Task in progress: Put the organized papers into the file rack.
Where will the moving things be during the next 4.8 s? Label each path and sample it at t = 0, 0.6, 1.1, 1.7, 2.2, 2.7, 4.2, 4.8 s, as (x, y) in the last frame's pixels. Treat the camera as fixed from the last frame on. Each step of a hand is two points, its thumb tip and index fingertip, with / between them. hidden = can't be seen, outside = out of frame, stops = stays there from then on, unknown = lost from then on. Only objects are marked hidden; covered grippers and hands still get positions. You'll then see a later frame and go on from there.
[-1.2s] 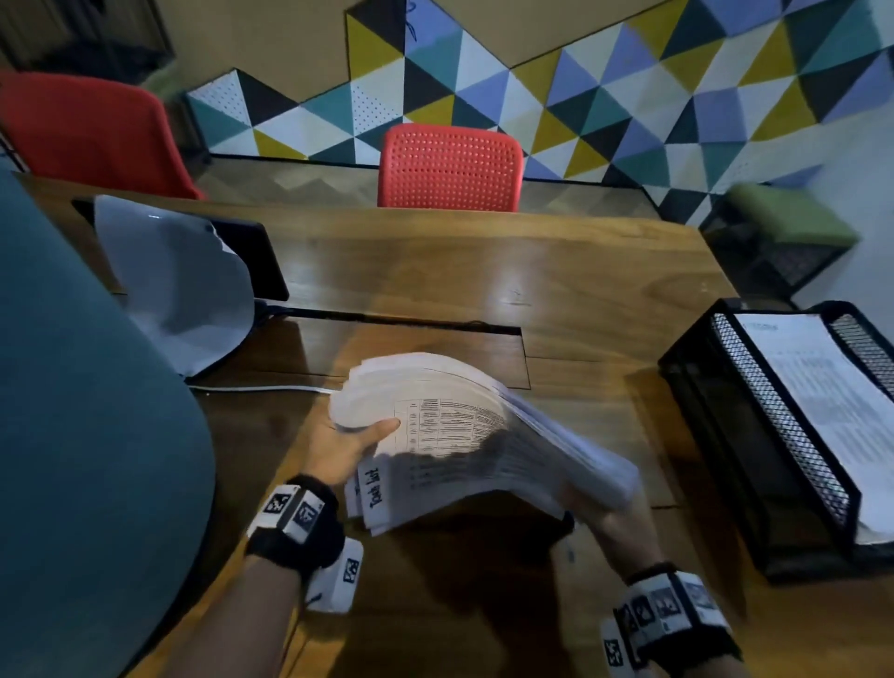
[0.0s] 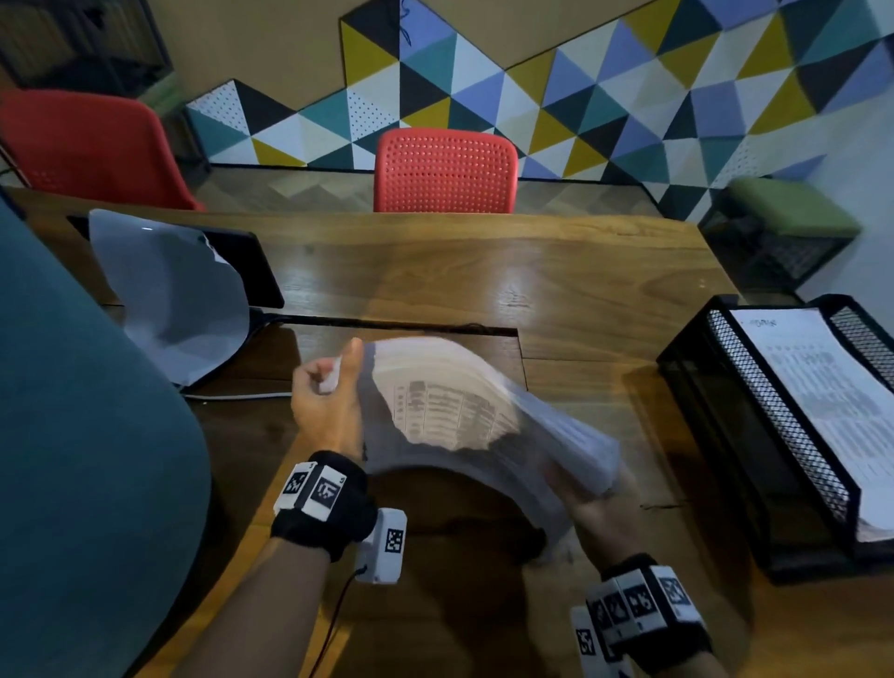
stack of printed papers titled Task list: (468, 417) (469, 433) (476, 425) (474, 424) (472, 420) (472, 418) (481, 412) (489, 412)
left hand: (355, 343)/(340, 359) (367, 348)/(354, 358) (387, 363)/(378, 370) (362, 348)/(359, 363) (360, 344)/(371, 368) (365, 342)/(373, 361) (402, 400)/(387, 375) (419, 381)/(418, 365)
right hand: (546, 472)/(555, 442) (552, 494)/(564, 463) (548, 478)/(564, 454) (574, 460)/(601, 420) (581, 450)/(586, 412) (587, 448)/(601, 424) (570, 443)/(584, 421) (578, 440)/(617, 386)

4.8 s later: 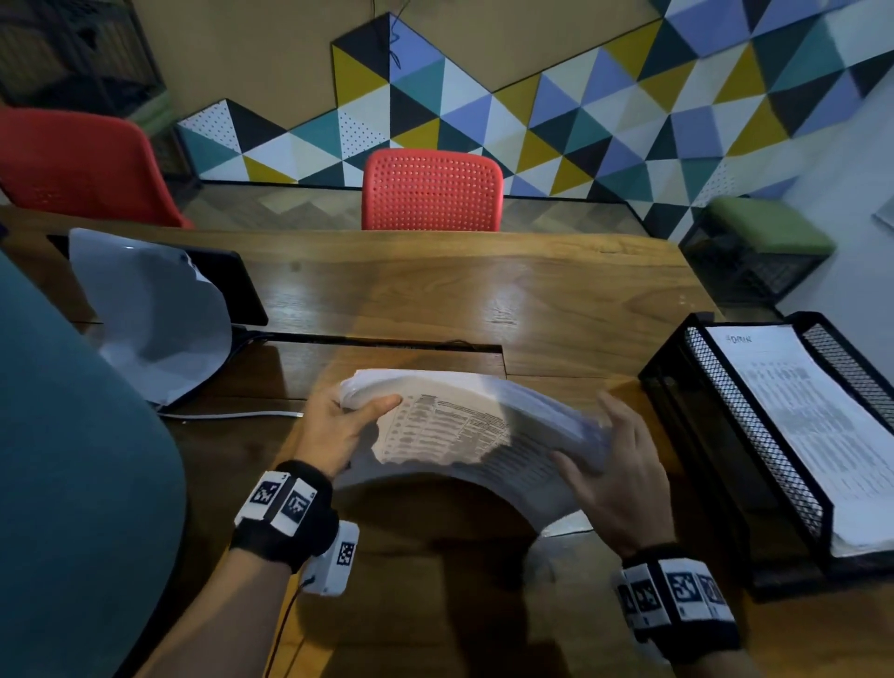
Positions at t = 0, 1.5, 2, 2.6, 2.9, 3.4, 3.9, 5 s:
stack of printed papers titled Task list: (468, 431) (454, 430) (450, 439) (501, 442) (539, 454) (689, 540) (835, 654) (718, 505)
left hand: (398, 400)/(397, 383) (423, 445)/(411, 425) (422, 449)/(410, 427) (444, 438)/(433, 435) (492, 461)/(485, 433) (640, 523)/(641, 524) (768, 612)/(739, 598) (744, 560)/(725, 564)
right hand: (557, 458)/(594, 403) (533, 393)/(534, 342) (516, 408)/(519, 337) (594, 416)/(611, 355) (622, 537)/(613, 504) (795, 614)/(777, 592) outside (831, 577)/(832, 581)

